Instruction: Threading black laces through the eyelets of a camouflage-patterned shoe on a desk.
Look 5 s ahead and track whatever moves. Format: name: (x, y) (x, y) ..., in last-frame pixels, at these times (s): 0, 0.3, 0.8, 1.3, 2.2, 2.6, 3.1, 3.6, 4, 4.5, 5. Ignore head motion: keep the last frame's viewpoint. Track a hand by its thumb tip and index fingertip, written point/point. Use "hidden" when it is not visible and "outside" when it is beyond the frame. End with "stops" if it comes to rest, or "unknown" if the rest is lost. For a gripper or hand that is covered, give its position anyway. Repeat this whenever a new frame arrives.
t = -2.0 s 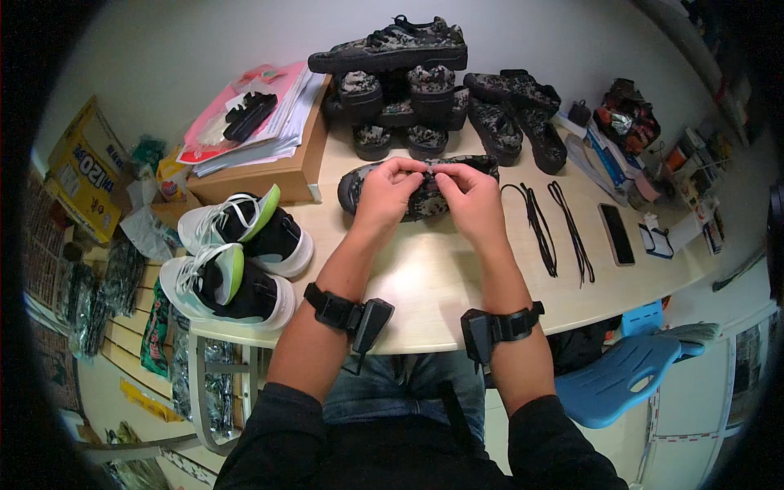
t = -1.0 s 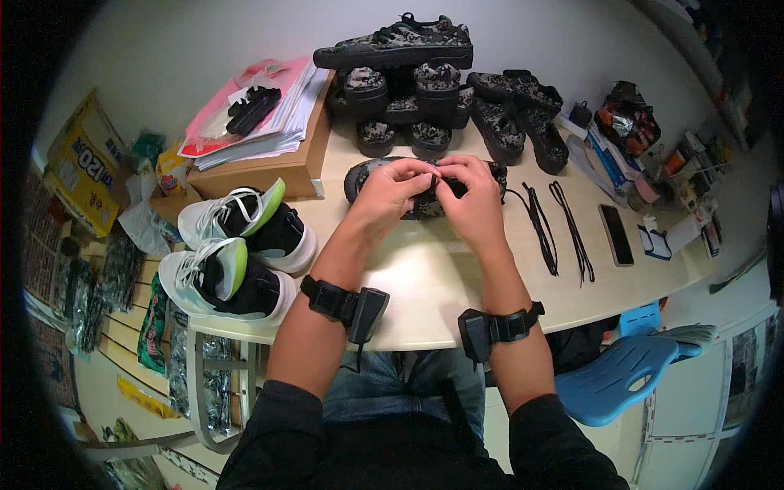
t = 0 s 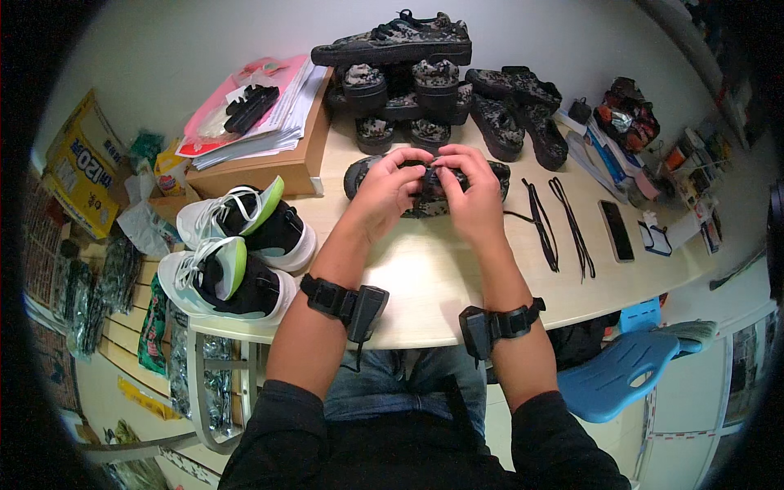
black shoelace: (430, 169) (422, 176) (433, 183) (417, 193) (429, 199) (424, 200) (430, 205) (437, 204) (499, 209) (491, 211) (470, 202)
left hand: (423, 168)/(429, 159) (430, 169)/(433, 166) (431, 173)/(438, 165) (430, 168)/(433, 159) (441, 180)/(445, 180) (439, 179)/(441, 176) (435, 179)/(442, 174) (438, 180)/(444, 176) (433, 169)/(442, 171) (425, 185)/(440, 158) (423, 189)/(439, 164)
right hand: (443, 173)/(441, 168) (446, 175)/(440, 156) (446, 168)/(445, 159) (442, 175)/(442, 167) (448, 172)/(449, 159) (446, 174)/(446, 166) (454, 171)/(459, 148) (453, 172)/(450, 162) (561, 165)/(559, 157) (533, 176)/(526, 164) (558, 174)/(557, 163)

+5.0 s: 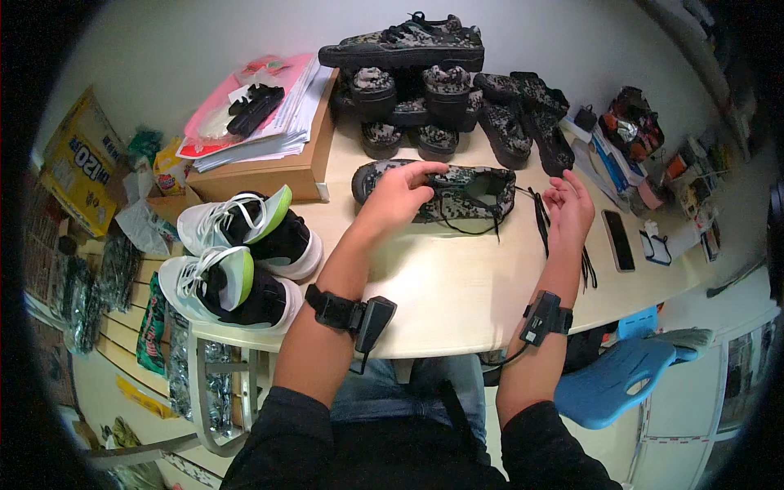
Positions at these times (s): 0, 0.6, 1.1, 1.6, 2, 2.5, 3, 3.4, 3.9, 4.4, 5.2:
black shoelace: (478, 208) (471, 191) (453, 179) (444, 180) (444, 177) (452, 164) (445, 163) (440, 165) (450, 165) (458, 171) (448, 168)
left hand: (431, 194)/(448, 169) (433, 190)/(443, 165) (434, 186)/(444, 161) (446, 191)/(448, 169) (451, 192)/(452, 165) (444, 177)/(439, 164) (442, 174)/(443, 169) (433, 175)/(437, 174) (437, 184)/(440, 176) (437, 176)/(444, 166) (427, 164)/(435, 159)
right hand: (565, 182)/(564, 170) (461, 199)/(446, 194) (465, 184)/(468, 172) (449, 188)/(454, 182) (449, 181)/(449, 184) (464, 196)/(453, 153) (458, 192)/(451, 159) (437, 195)/(440, 183) (456, 177)/(461, 165) (444, 186)/(450, 179) (437, 196)/(437, 177)

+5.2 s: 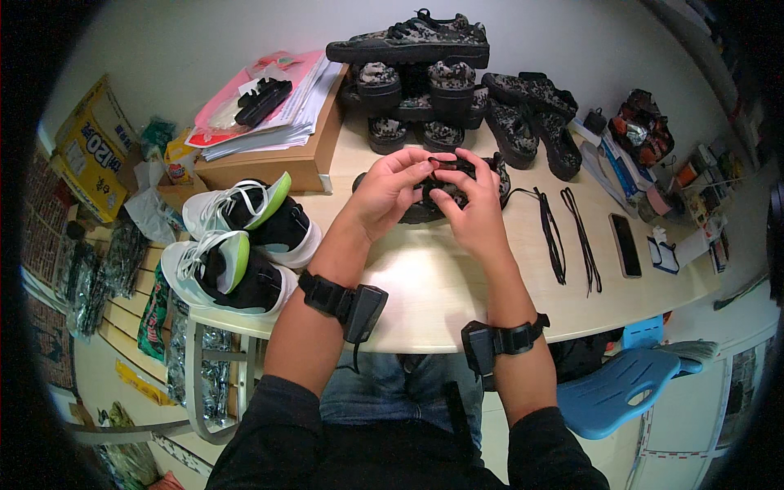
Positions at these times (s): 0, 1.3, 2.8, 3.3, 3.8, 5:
black shoelace: (448, 165) (467, 159) (469, 170) (445, 181) (491, 196) (434, 150)
left hand: (427, 160)/(436, 156) (449, 183)/(455, 171) (412, 146)/(434, 160) (389, 137)/(412, 147) (463, 197)/(463, 181) (344, 134)/(346, 158)
right hand: (438, 194)/(439, 174) (456, 175)/(459, 166) (486, 181)/(488, 182) (473, 196)/(469, 211) (527, 170)/(510, 194) (529, 163)/(522, 175)

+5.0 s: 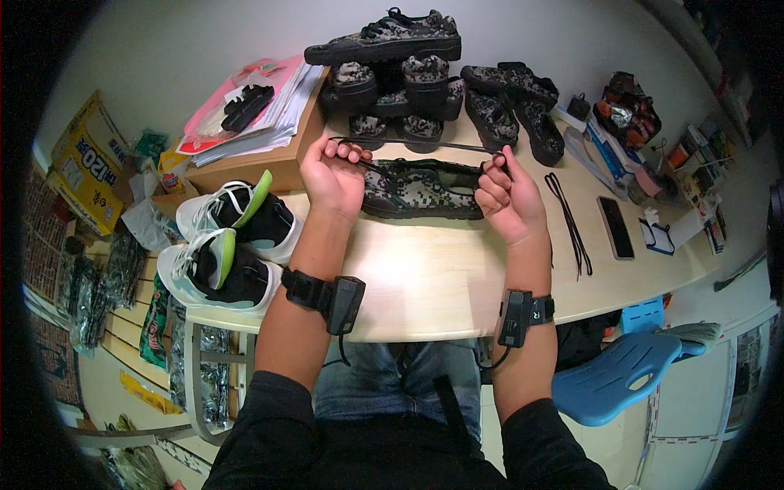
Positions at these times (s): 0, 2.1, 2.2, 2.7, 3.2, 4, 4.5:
black shoelace: (410, 142) (415, 144) (415, 145) (431, 153) (506, 180) (409, 156) (399, 181)
left hand: (324, 133)/(327, 155) (325, 136)/(333, 146) (326, 136)/(333, 147) (337, 134)/(343, 140) (397, 169)/(396, 158) (395, 145)/(399, 130) (397, 150)/(406, 145)
right hand: (508, 149)/(500, 161) (524, 158)/(520, 158) (525, 159)/(523, 159) (543, 159)/(539, 159) (591, 143)/(595, 138) (416, 161)/(415, 151) (417, 160)/(413, 143)

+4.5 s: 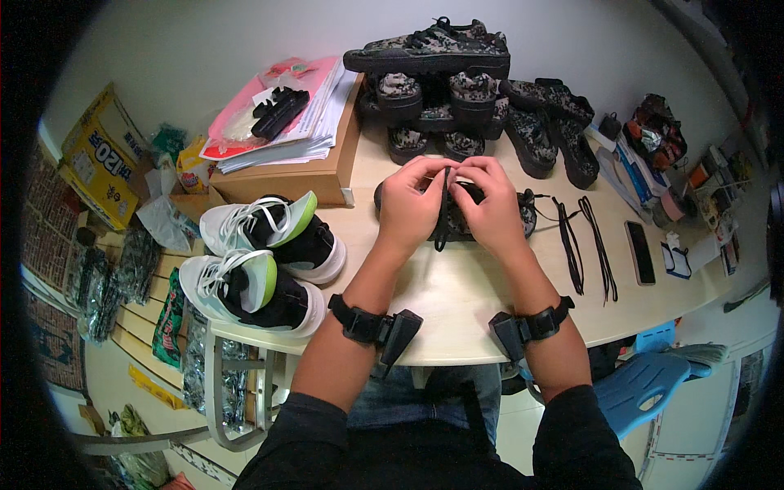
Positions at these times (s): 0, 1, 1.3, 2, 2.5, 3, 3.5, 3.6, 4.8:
black shoelace: (443, 202) (439, 204) (444, 200) (438, 211) (437, 212) (436, 222) (455, 200) (454, 195) (431, 192)
left hand: (444, 170)/(452, 165) (453, 179)/(454, 175) (444, 164)/(450, 157) (441, 160)/(442, 156) (453, 172)/(454, 170) (439, 168)/(441, 180) (457, 189)/(458, 190) (450, 175)/(453, 175) (419, 155)/(431, 148)
right hand: (463, 181)/(461, 164) (462, 178)/(462, 165) (456, 186)/(457, 176) (463, 181)/(461, 161) (469, 174)/(468, 163) (457, 214)/(448, 207) (472, 174)/(467, 164) (471, 175)/(467, 163) (453, 195)/(448, 190)

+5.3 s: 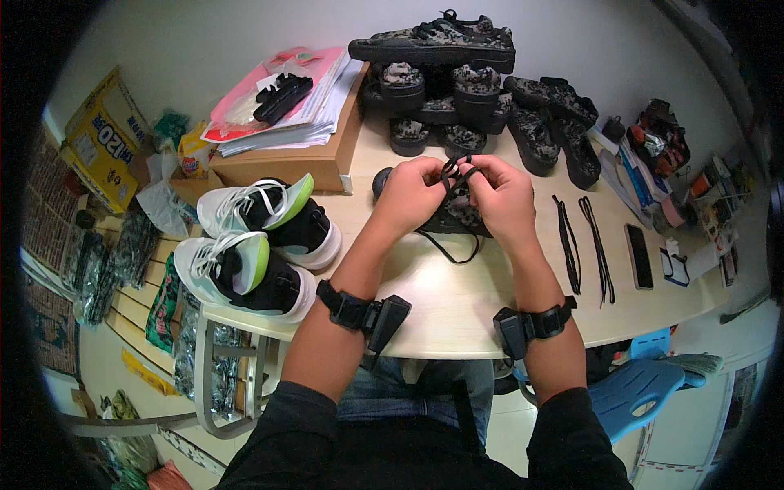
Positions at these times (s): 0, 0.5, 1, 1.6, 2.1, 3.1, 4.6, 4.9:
black shoelace: (451, 179) (433, 183) (435, 186) (453, 218) (453, 189) (460, 159) (475, 140) (547, 183)
left hand: (451, 177)/(448, 179) (438, 155)/(439, 155) (417, 148)/(417, 144) (468, 177)/(474, 156) (448, 167)/(450, 162) (442, 165)/(442, 161) (359, 128)/(365, 119) (362, 133)/(364, 126)
right hand: (465, 169)/(461, 166) (448, 198)/(443, 189) (464, 171)/(455, 180) (466, 173)/(460, 175) (472, 163)/(464, 176) (501, 144)/(487, 150) (599, 170)/(598, 168) (606, 178)/(606, 175)

